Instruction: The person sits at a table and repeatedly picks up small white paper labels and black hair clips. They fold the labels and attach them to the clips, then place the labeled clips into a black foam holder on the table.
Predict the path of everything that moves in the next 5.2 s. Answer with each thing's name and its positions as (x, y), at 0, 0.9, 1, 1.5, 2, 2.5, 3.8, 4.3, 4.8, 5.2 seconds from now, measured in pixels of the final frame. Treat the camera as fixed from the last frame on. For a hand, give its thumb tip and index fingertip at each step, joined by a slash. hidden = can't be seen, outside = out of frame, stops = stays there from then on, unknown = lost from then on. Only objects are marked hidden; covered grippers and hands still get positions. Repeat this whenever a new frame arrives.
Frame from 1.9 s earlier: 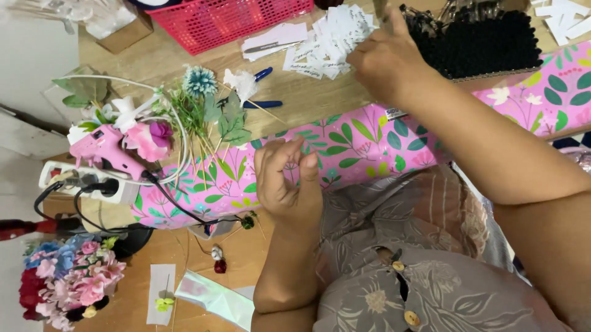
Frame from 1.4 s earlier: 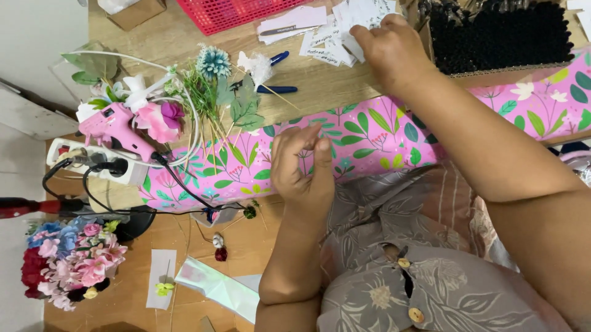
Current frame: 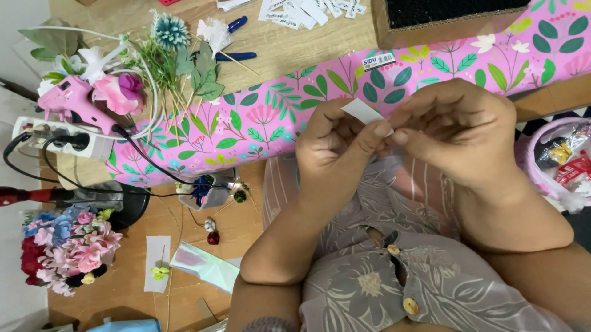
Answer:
small printed label sticker: (366, 113) (371, 125) stops
left hand: (383, 128)/(364, 112) (392, 146)/(376, 120) (390, 147)/(376, 121) (386, 148)/(360, 112) (386, 148)/(372, 119) (385, 147)/(362, 111) (385, 149)/(362, 111) (388, 146)/(376, 119) (387, 146)/(367, 112) (387, 150)/(369, 116)
right hand: (392, 134)/(406, 109) (405, 150)/(431, 108) (403, 150)/(430, 108) (401, 148)/(429, 110) (401, 148)/(429, 107) (401, 149)/(429, 108) (404, 153)/(434, 113) (403, 152)/(434, 111) (402, 152)/(433, 113) (402, 153)/(433, 116)

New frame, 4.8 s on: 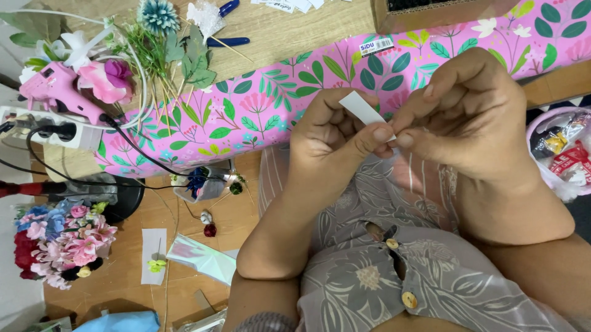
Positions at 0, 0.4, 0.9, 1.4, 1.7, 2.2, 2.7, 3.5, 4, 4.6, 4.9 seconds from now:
right hand: (399, 139)/(431, 98) (399, 139)/(431, 101) (397, 138)/(431, 98) (398, 133)/(431, 96) (399, 139)/(427, 96) (399, 140)/(430, 98) (396, 139)/(427, 97) (397, 135)/(429, 97) (399, 132)/(448, 101) (398, 135)/(439, 92) (397, 137)/(436, 91)

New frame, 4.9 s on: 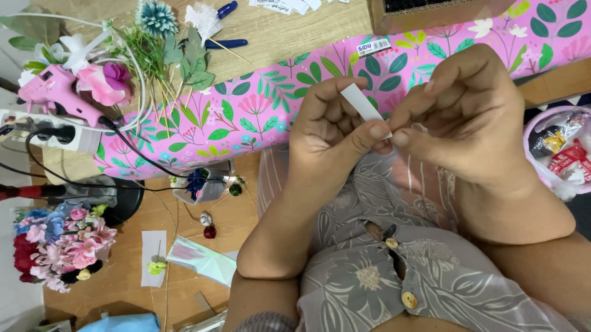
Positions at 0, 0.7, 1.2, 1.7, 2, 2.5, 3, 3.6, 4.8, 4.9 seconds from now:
small printed label sticker: (364, 107) (365, 107) (365, 107) (396, 88) (400, 83) (385, 100) (389, 97) (393, 97) hidden hidden
white backing paper strip: hidden hidden hidden hidden hidden hidden hidden hidden (427, 47) (444, 45)
left hand: (381, 128)/(361, 87) (380, 127)/(361, 85) (384, 129)/(361, 86) (386, 121)/(383, 106) (377, 118)/(382, 103) (366, 104)/(370, 108) (360, 100)/(362, 112) (379, 98)/(378, 112) (395, 47)/(401, 55) (410, 46)/(414, 53)
right hand: (395, 137)/(433, 91) (393, 135)/(432, 94) (396, 131)/(444, 98) (398, 120)/(450, 90) (396, 117)/(443, 94) (390, 103)/(387, 89) (442, 75)/(470, 55) (392, 103)/(394, 88) (541, 40)/outside (522, 39)/outside

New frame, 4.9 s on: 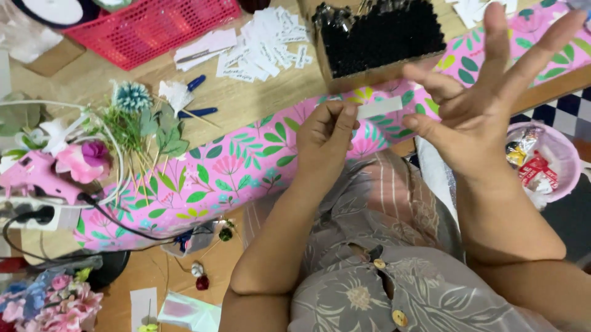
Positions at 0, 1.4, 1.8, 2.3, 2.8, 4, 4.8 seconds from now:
small printed label sticker: hidden hidden outside outside outside (309, 76) (338, 118)
slim vial with black cap: hidden hidden hidden hidden hidden (297, 109) (297, 126)
left hand: (351, 110)/(357, 113) (340, 118)/(331, 93) (304, 121)/(295, 99) (306, 120)/(297, 98) (307, 121)/(298, 99) (291, 130)/(288, 117) (303, 151)/(299, 135)
right hand: (437, 102)/(549, 42) outside outside outside/(331, 0) outside (352, 155)/(332, 102) (381, 138)/(373, 106)

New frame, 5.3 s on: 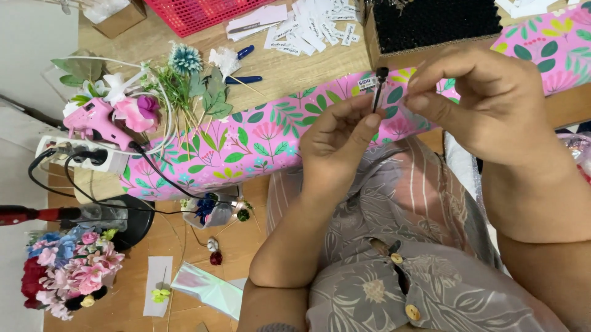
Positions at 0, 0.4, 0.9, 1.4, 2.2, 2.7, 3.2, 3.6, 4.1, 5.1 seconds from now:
small printed label sticker: (403, 92) (392, 102) (386, 104) (384, 109) (380, 111) (367, 109) (382, 118) (393, 120) (405, 116) (430, 124)
slim vial with black cap: (379, 89) (383, 93) (386, 96) (383, 103) (368, 101) (354, 99) (368, 105) (382, 103) (396, 97) (434, 113)
left hand: (375, 121)/(368, 101) (378, 124)/(372, 103) (378, 126)/(371, 105) (377, 126)/(373, 114) (359, 120)/(362, 110) (347, 119)/(351, 109) (359, 125)/(364, 115) (372, 122)/(377, 111) (386, 116)/(390, 110) (415, 127)/(419, 120)
right hand: (406, 102)/(421, 87) (397, 110)/(421, 58) (387, 108)/(400, 53) (384, 117)/(388, 63) (411, 83)/(414, 52) (461, 62)/(484, 46) (400, 123)/(402, 103) (446, 88)/(458, 80) (537, 36)/(543, 31) (484, 83)/(490, 102)

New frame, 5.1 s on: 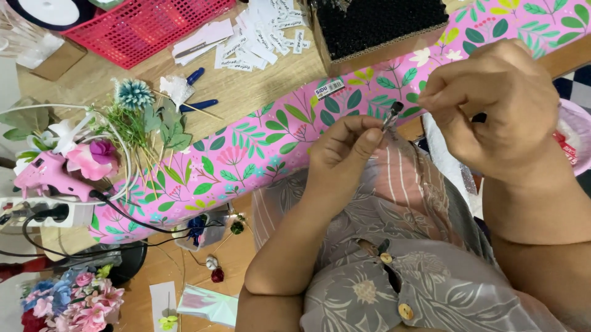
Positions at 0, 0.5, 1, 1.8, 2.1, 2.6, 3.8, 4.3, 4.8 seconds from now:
slim vial with black cap: (391, 116) (385, 115) (381, 110) (379, 109) (380, 109) (381, 107) (382, 112) stops
clear film strip: hidden hidden (532, 31) (542, 36) (545, 42) (532, 38) (566, 38) (537, 42) (556, 37)
left hand: (375, 134)/(378, 125) (371, 134)/(372, 124) (369, 127)/(371, 118) (368, 125)/(369, 117) (370, 124)/(369, 117) (370, 124)/(371, 116) (372, 128)/(373, 120) stops
right hand: (431, 84)/(441, 102) (538, 5)/(539, 14) (546, 23)/(549, 16) (527, 42)/(559, 29) (569, 26)/outside (544, 39)/(541, 32) outside/(583, 36) (544, 33)/(555, 27) (528, 44)/(555, 31)

